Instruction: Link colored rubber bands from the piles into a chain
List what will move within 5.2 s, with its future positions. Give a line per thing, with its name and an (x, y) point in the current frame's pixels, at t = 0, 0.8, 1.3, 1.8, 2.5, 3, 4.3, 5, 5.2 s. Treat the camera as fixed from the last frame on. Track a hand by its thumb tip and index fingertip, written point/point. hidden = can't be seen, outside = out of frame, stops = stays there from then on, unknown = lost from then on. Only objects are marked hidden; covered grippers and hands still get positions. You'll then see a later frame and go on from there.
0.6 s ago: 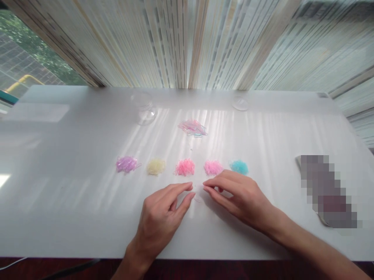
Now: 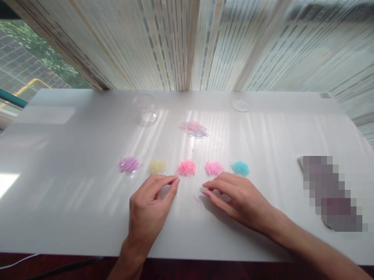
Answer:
left hand: (175, 181)/(178, 180) (120, 172)/(120, 169) (136, 181)/(139, 177) (192, 200)/(197, 199) (189, 198)/(194, 196) (189, 198)/(193, 199) (109, 170)/(109, 166) (174, 208)/(179, 207) (173, 209)/(178, 206)
right hand: (208, 190)/(205, 190) (204, 198)/(201, 199) (203, 199)/(201, 201) (205, 199)/(203, 204) (207, 196)/(204, 200) (209, 194)/(207, 198) (207, 197)/(205, 199) (186, 141)/(187, 120) (178, 139)/(180, 125)

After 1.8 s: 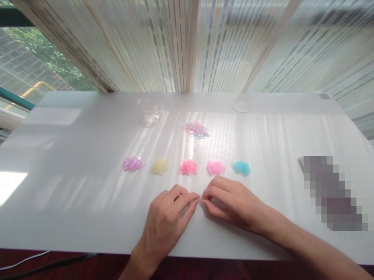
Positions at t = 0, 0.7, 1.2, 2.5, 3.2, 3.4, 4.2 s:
left hand: (194, 199)/(199, 198) (191, 197)/(196, 194) (192, 196)/(196, 197) (114, 168)/(114, 165) (177, 206)/(182, 205) (176, 207)/(180, 204) (176, 205)/(180, 210)
right hand: (208, 197)/(206, 203) (209, 194)/(206, 198) (211, 193)/(209, 197) (210, 195)/(207, 198) (188, 142)/(190, 121) (181, 139)/(182, 126) (185, 130)/(184, 122)

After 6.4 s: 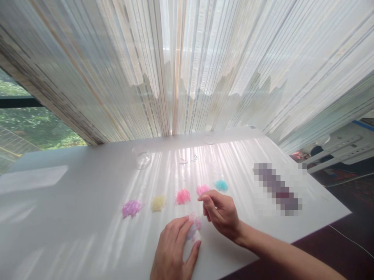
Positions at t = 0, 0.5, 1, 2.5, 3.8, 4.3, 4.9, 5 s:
left hand: (193, 238)/(192, 222) (186, 236)/(189, 225) (185, 237)/(188, 225) (188, 239)/(191, 231) (185, 237)/(189, 229) (181, 233)/(186, 225) (191, 233)/(196, 221) (191, 232)/(197, 221)
right hand: (204, 197)/(198, 205) (188, 164)/(191, 158) (181, 162)/(181, 156) (190, 157)/(190, 151) (207, 185)/(204, 187) (196, 227)/(193, 229) (207, 220)/(200, 220) (207, 222)/(199, 220)

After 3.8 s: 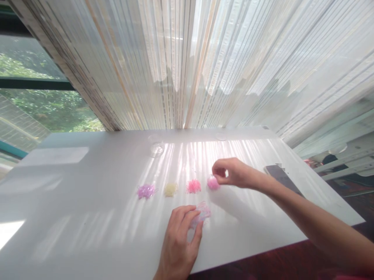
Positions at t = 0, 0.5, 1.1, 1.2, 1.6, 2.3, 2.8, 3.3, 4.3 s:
bunch of mixed-color rubber bands: (200, 214) (199, 217) (203, 216) (203, 216) (203, 218) (199, 222) (200, 221) (199, 222) (207, 219)
left hand: (196, 222)/(201, 214) (193, 218)/(198, 210) (201, 219)/(207, 209) (202, 218)/(207, 209) (205, 218)/(209, 207) (188, 233)/(189, 215) (189, 226)/(192, 227) (185, 225)/(189, 226) (204, 216)/(207, 218)
right hand: (218, 178)/(216, 179) (207, 214)/(204, 216) (217, 210)/(210, 209) (216, 212)/(209, 209) (214, 213)/(211, 214) (216, 218)/(210, 214) (214, 215)/(209, 216) (214, 213)/(209, 215) (215, 214)/(209, 212)

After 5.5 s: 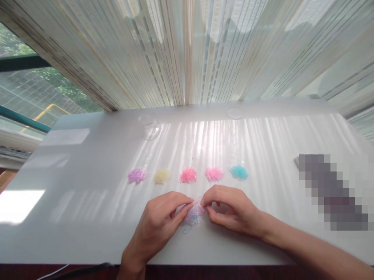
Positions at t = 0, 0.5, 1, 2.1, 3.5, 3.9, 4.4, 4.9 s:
left hand: (189, 207)/(193, 204) (193, 206)/(195, 206) (192, 206)/(197, 205) (180, 201)/(182, 199) (194, 207)/(196, 207) (193, 206)/(195, 205) (193, 204)/(194, 203) (192, 203)/(194, 201)
right hand: (211, 206)/(203, 210) (207, 207)/(200, 206) (207, 204)/(203, 206) (222, 178)/(218, 182) (210, 204)/(203, 206) (208, 205)/(204, 205) (209, 201)/(206, 204) (210, 200)/(207, 204)

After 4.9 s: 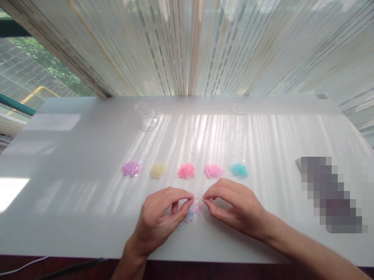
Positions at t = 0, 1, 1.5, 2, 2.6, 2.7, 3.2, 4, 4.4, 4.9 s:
left hand: (189, 200)/(191, 199) (181, 174)/(180, 173) (178, 178)/(177, 175) (171, 208)/(178, 202) (183, 211)/(190, 211) (184, 211)/(191, 211) (188, 208)/(194, 209) (190, 212)/(195, 210) stops
right hand: (209, 198)/(205, 202) (211, 198)/(207, 200) (210, 199)/(207, 201) (202, 208)/(198, 206) (200, 210)/(194, 206) (201, 211)/(194, 206) (203, 208)/(199, 209) (250, 166)/(250, 171) (254, 160)/(252, 165) (247, 159)/(244, 163)

